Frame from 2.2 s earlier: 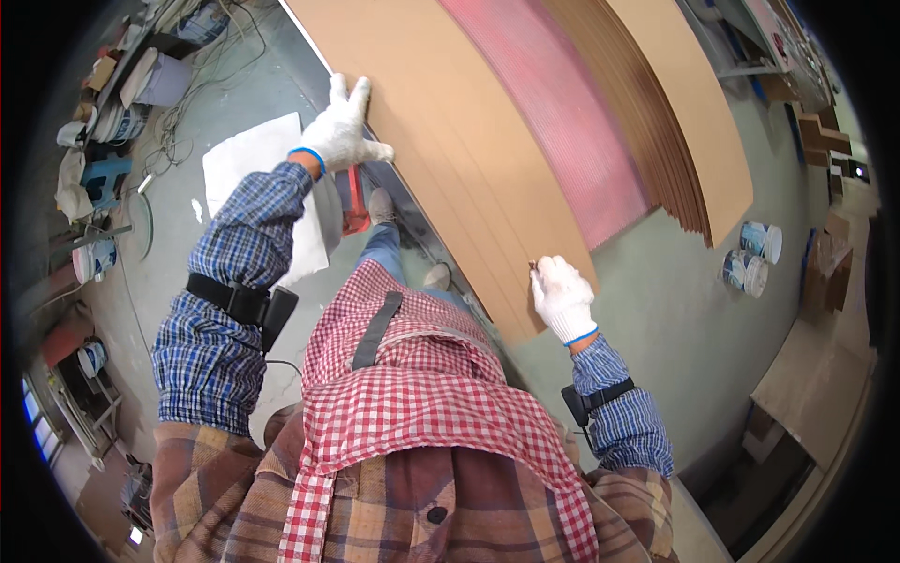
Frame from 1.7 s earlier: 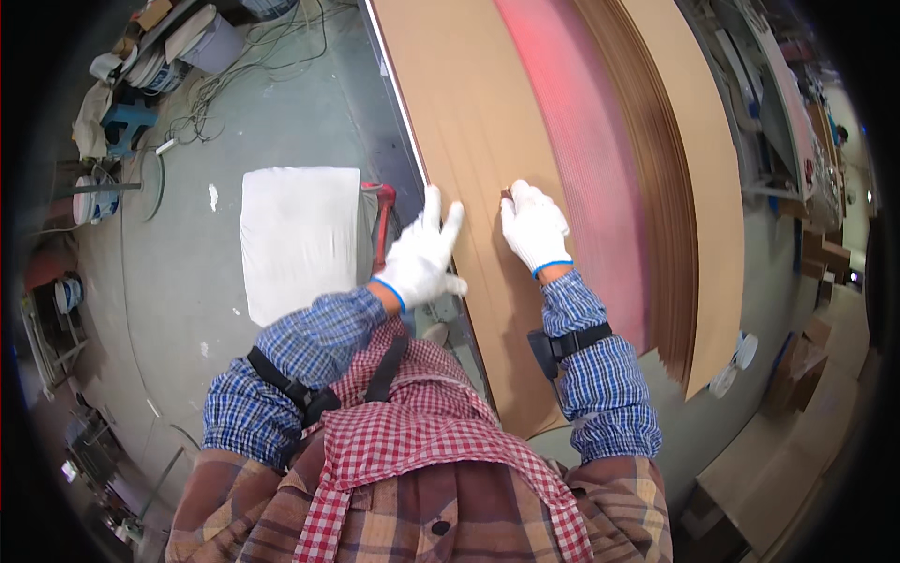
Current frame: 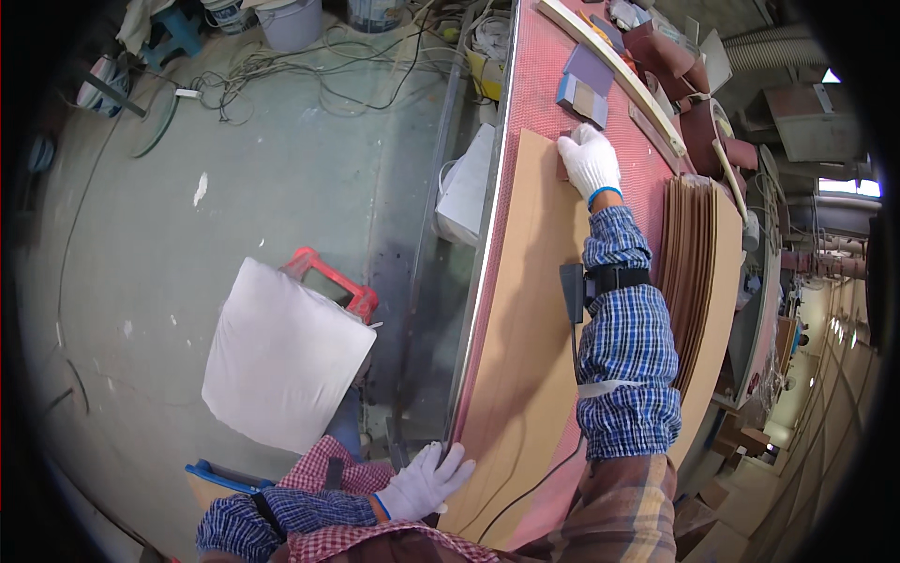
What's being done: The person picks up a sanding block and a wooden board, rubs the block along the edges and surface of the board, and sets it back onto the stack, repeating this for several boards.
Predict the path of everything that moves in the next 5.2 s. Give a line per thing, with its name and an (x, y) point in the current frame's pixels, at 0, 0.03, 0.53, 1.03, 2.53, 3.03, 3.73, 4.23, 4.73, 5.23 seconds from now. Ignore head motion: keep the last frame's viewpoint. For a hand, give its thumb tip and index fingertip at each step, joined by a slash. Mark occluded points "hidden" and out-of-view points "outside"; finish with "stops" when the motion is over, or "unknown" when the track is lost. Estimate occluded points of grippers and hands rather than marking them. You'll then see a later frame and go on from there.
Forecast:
small reddish-brown sanding block: (565, 152) (567, 154) (537, 258) (487, 425) (427, 521) (438, 470) (512, 332) (556, 252) (534, 381) (513, 498)
long tan wooden board: (534, 338) (534, 338) (534, 338) (534, 338) (534, 338) (534, 338) (534, 338) (534, 338) (534, 338) (499, 387)
left hand: (444, 509)/(471, 464) (445, 508)/(472, 463) (442, 491)/(466, 442) (440, 450)/(468, 391) (417, 395)/(436, 341) (417, 457)/(435, 409) (429, 529)/(448, 499) (437, 542)/(455, 520) (446, 519)/(451, 493) (450, 477)/(440, 477)
right hand: (564, 138)/(571, 141) (566, 142)/(573, 145) (536, 259)/(545, 263) (485, 431)/(494, 428) (424, 524)/(431, 526) (436, 474)/(444, 475) (512, 337)/(517, 329) (557, 221)/(562, 217) (547, 364)/(539, 371) (509, 502)/(513, 499)

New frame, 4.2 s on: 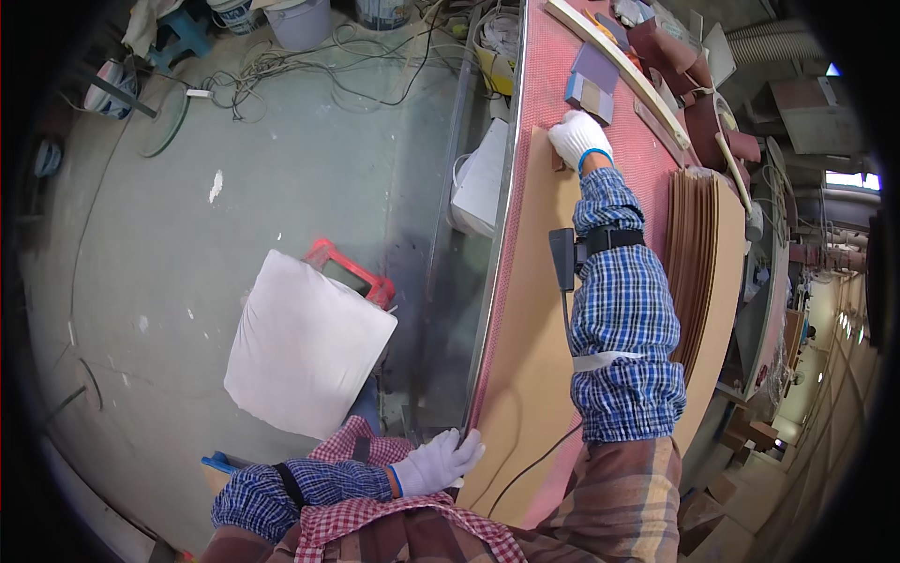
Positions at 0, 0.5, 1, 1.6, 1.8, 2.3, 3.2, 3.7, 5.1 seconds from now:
small reddish-brown sanding block: (560, 158) (553, 272) (540, 431) (535, 425) (538, 424) (540, 434) outside outside (490, 526)
long tan wooden board: (534, 331) (534, 331) (533, 339) (535, 337) (541, 334) (560, 330) (604, 428) (656, 377) (651, 385)
left hand: (459, 477)/(479, 445) (469, 445)/(474, 412) (473, 395)/(462, 398) (484, 402)/(473, 403) (494, 404)/(481, 404) (541, 419)/(527, 413) (613, 428)/(605, 426) (676, 384)/(668, 384) (454, 377)/(490, 326)
right hand: (557, 127)/(561, 128) (564, 250)/(557, 263) (537, 435)/(540, 433) (534, 429)/(532, 432) (537, 427)/(534, 431) (551, 426)/(547, 432) outside outside (487, 532)/(491, 532)

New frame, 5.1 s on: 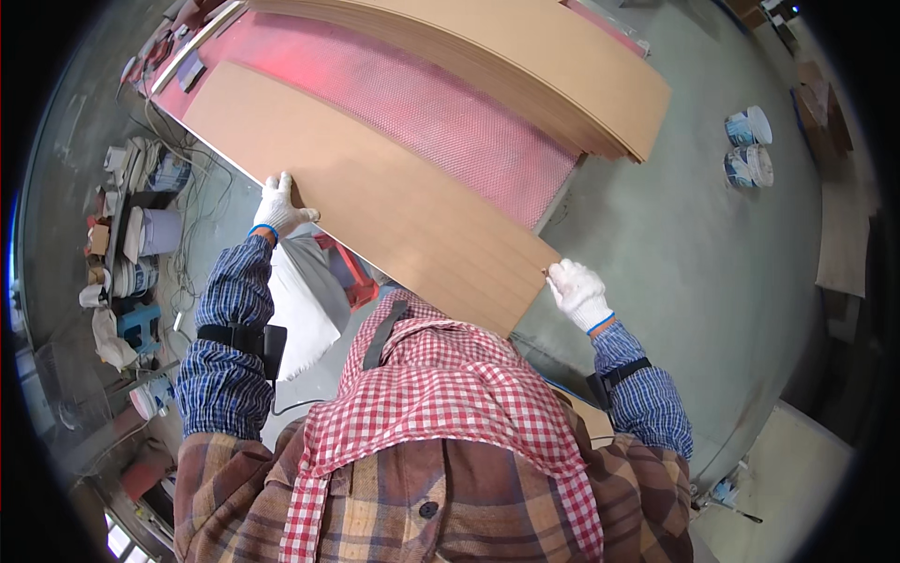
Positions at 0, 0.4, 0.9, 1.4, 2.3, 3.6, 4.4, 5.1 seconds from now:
small reddish-brown sanding block: (546, 273) (499, 237) (382, 141) (291, 83) (245, 69) (497, 243) (529, 303) (464, 248)
left hand: (314, 216)/(289, 175) (319, 224)/(290, 179) (359, 242)/(322, 191) (403, 272)/(366, 217) (409, 268)/(377, 215) (334, 231)/(301, 182) (305, 226)/(269, 187) (347, 245)/(300, 198)
right hand: (550, 282)/(557, 277) (502, 244)/(507, 240) (384, 148)/(391, 141) (290, 84)/(297, 79) (238, 70)/(249, 62) (501, 251)/(511, 246) (531, 310)/(539, 307) (466, 254)/(474, 249)

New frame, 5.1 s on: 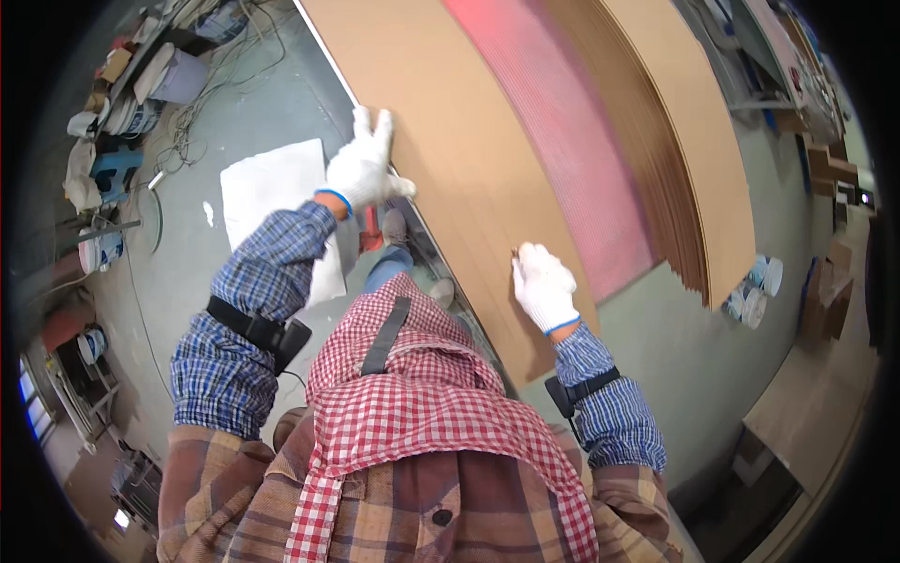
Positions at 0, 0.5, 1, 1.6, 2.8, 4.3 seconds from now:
small reddish-brown sanding block: (516, 256) (457, 67) outside outside (559, 342) (515, 297)
left hand: (403, 189)/(380, 112) (478, 282)/(458, 202) (511, 325)/(500, 248) (517, 315)/(504, 233) (455, 217)/(421, 145) (468, 260)/(429, 187)
right hand: (516, 264)/(525, 263) (455, 70)/(466, 68) outside outside (559, 348)/(569, 347) (516, 305)/(525, 303)

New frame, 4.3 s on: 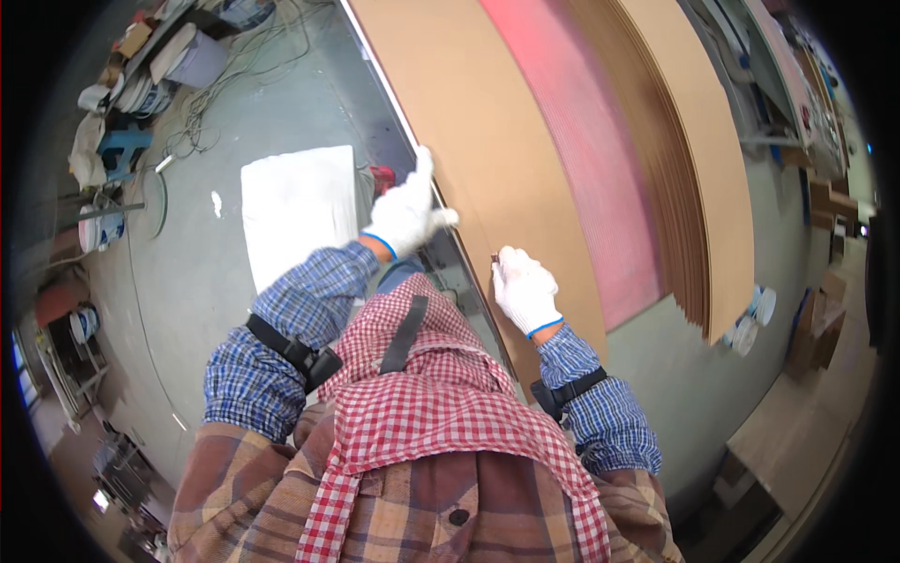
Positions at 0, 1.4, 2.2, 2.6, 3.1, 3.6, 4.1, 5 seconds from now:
small reddish-brown sanding block: (496, 260) (445, 65) (587, 382) (595, 387) (570, 419) (578, 459) (560, 466) (579, 453)
long tan wooden board: (485, 148) (485, 148) (516, 217) (518, 226) (530, 241) (585, 243) (729, 174) (751, 225)
left hand: (451, 219)/(418, 148) (504, 271)/(483, 248) (452, 188)/(451, 198) (442, 184)/(443, 190) (441, 175)/(443, 182) (499, 149)/(504, 144) (669, 95)/(672, 104) (607, 182)/(594, 164)
right hand: (496, 268)/(506, 266) (451, 67)/(466, 77) (584, 386)/(585, 389) (589, 391)/(599, 387) (587, 411)/(587, 408) (590, 465)/(590, 456) (570, 477)/(568, 470) (590, 452)/(579, 456)

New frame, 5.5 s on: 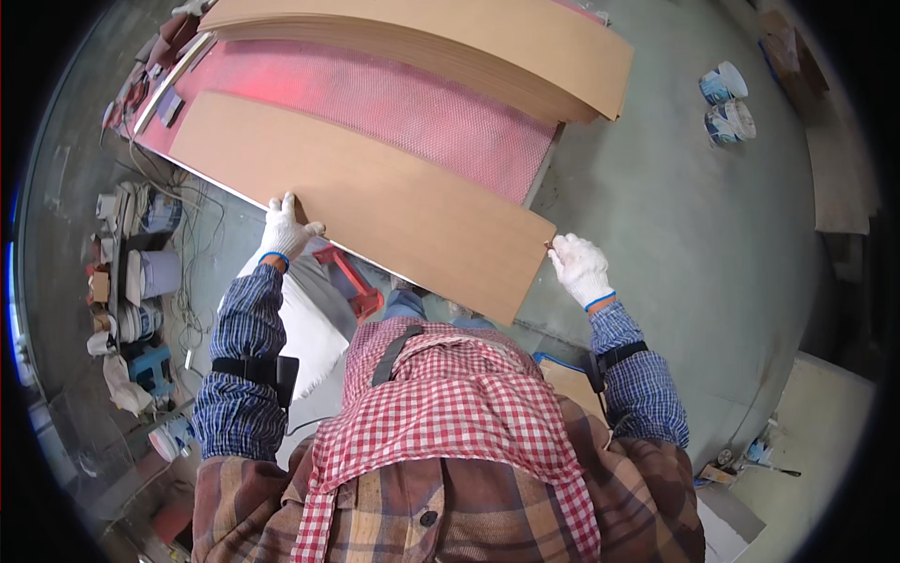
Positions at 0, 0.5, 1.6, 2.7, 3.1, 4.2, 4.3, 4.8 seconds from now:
small reddish-brown sanding block: (548, 245) (510, 228) (256, 108) (222, 102) (301, 134) (586, 313) (580, 306) (556, 301)
left hand: (315, 228)/(287, 194) (323, 235)/(291, 199) (354, 260)/(352, 244) (347, 245)/(343, 228) (336, 244)/(330, 228) (326, 242)/(295, 210) (323, 243)/(292, 211) (328, 247)/(298, 218)
right hand: (551, 254)/(560, 252) (516, 234)/(520, 230) (255, 111)/(263, 105) (219, 104)/(229, 96) (301, 137)/(309, 130) (585, 311)/(590, 308) (581, 312)/(587, 310) (560, 308)/(565, 302)

